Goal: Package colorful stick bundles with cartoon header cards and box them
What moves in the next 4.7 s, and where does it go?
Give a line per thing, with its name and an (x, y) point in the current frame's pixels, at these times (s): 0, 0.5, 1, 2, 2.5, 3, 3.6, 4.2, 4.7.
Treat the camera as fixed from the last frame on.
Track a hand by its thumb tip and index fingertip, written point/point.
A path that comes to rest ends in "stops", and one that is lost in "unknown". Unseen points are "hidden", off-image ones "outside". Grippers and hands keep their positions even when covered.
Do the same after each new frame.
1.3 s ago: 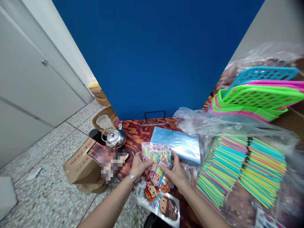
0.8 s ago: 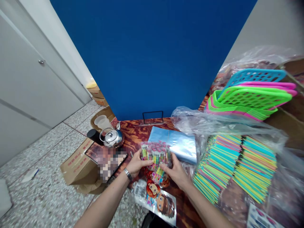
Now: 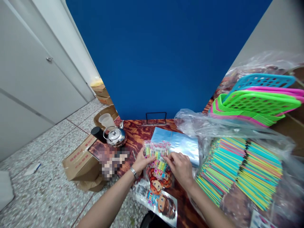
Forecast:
stack of cartoon-printed stick packets: (158, 166) (157, 166) (159, 168) (158, 163) (161, 159) outside hidden hidden hidden
left hand: (156, 156)/(151, 149) (156, 162)/(149, 146) (156, 161)/(149, 147) (156, 156)/(151, 145) (159, 151)/(154, 140) unknown
right hand: (164, 156)/(168, 160) (147, 144)/(145, 139) (163, 138)/(161, 139) (163, 159)/(171, 148) (163, 157)/(173, 143) unknown

